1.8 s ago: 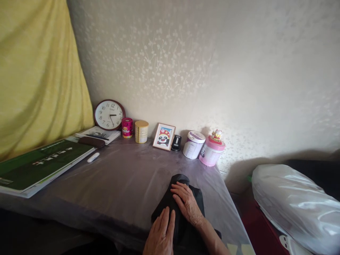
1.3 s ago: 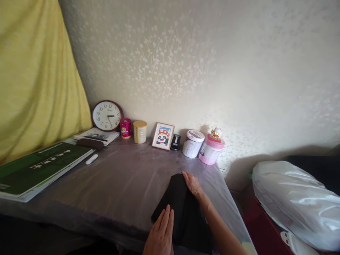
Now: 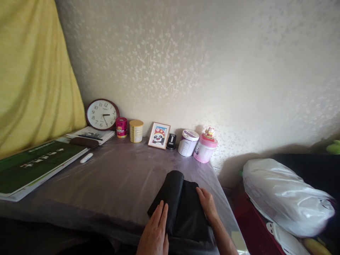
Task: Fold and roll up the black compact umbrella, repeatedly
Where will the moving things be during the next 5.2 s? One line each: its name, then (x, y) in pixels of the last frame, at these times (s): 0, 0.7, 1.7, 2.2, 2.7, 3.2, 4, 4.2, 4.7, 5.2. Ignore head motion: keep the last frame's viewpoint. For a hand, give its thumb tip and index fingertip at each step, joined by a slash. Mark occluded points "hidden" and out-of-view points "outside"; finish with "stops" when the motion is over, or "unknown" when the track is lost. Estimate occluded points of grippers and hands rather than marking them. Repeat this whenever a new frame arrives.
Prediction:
left hand: (159, 232)/(168, 205) (158, 236)/(164, 204) (157, 235)/(163, 204) (160, 233)/(163, 204) (159, 237)/(164, 205) (157, 238)/(164, 207) (159, 237)/(168, 205) (156, 236)/(165, 206) (158, 232)/(163, 203) (156, 226)/(159, 200)
right hand: (197, 188)/(196, 195) (198, 185)/(196, 190) (186, 244)/(180, 244) (199, 190)/(196, 197) (195, 178)/(192, 186) (176, 171)/(175, 173) (164, 193)/(159, 193) (168, 188)/(162, 188) (192, 174)/(188, 177) unknown

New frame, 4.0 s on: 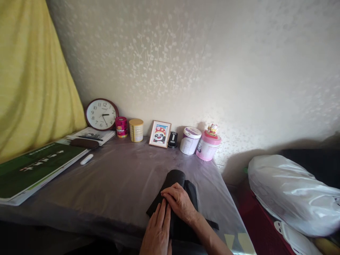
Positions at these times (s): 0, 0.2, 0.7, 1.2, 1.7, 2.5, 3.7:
left hand: (162, 239)/(170, 206) (159, 238)/(168, 208) (161, 235)/(165, 204) (159, 229)/(161, 202) (159, 228)/(161, 202) (158, 232)/(162, 203) (156, 232)/(154, 203)
right hand: (165, 194)/(161, 194) (170, 188)/(164, 189) (195, 173)/(191, 176) unknown

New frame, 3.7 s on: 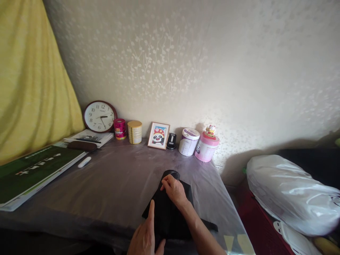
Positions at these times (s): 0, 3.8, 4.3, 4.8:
black compact umbrella: (169, 206) (184, 208) (183, 207) (182, 205)
left hand: (155, 235)/(153, 205) (170, 243)/(167, 209) (168, 240)/(168, 211) (172, 235)/(175, 211)
right hand: (165, 181)/(162, 183) (198, 187)/(195, 188) (176, 182)/(176, 180) (174, 188)/(169, 188)

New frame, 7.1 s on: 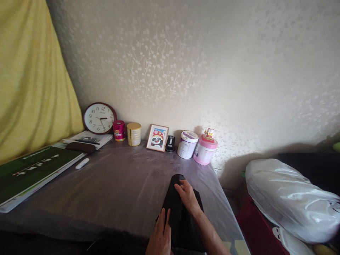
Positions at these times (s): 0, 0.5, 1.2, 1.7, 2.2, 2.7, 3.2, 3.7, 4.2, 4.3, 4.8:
left hand: (159, 251)/(169, 213) (160, 241)/(162, 209) (165, 242)/(171, 216) (166, 241)/(170, 211) (170, 240)/(171, 210) (167, 249)/(171, 209) (161, 254)/(169, 210) (161, 254)/(166, 211) (160, 240)/(158, 214) (162, 233)/(157, 208) (163, 242)/(165, 211)
right hand: (176, 184)/(177, 182) (170, 190)/(167, 194) (170, 201)/(164, 201) (172, 182)/(167, 184) (195, 181)/(192, 181) (200, 197)/(199, 200) (194, 190)/(192, 192) (176, 181)/(176, 180) (168, 190)/(165, 192) (168, 192)/(164, 194) (167, 202)/(161, 203)

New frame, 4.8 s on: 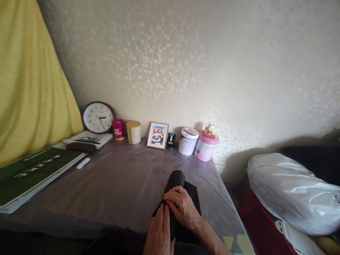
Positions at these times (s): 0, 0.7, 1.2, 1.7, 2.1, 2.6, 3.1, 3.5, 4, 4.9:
left hand: (165, 237)/(167, 208) (165, 238)/(168, 207) (168, 237)/(168, 206) (164, 245)/(167, 206) (163, 243)/(164, 205) (162, 239)/(161, 210) (167, 231)/(166, 204) (164, 233)/(165, 206) (164, 231)/(165, 205) (161, 241)/(165, 204)
right hand: (168, 199)/(162, 200) (180, 173)/(176, 171) (198, 193)/(196, 193) (189, 188)/(187, 190) (176, 182)/(177, 180) (167, 187)/(165, 187) (165, 192)/(162, 194) (166, 195)/(162, 196) (172, 173)/(167, 174) (190, 191)/(189, 190)

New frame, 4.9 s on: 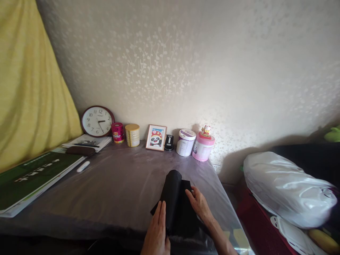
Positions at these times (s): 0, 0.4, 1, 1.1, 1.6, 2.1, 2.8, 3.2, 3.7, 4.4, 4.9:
left hand: (162, 239)/(164, 203) (161, 237)/(162, 202) (158, 234)/(157, 203) (158, 234)/(157, 207) (159, 230)/(162, 199) (157, 233)/(159, 204) (159, 233)/(160, 203) (160, 231)/(161, 202) (160, 230)/(161, 202) (159, 228)/(158, 203) (159, 227)/(158, 201)
right hand: (188, 190)/(187, 189) (178, 184)/(178, 181) (166, 183)/(165, 180) (164, 184)/(162, 185) (162, 187)/(159, 190) (162, 191)/(157, 192) (184, 175)/(181, 173) (188, 190)/(186, 190) (179, 186)/(180, 183) (162, 187)/(163, 181) (160, 192)/(156, 192)

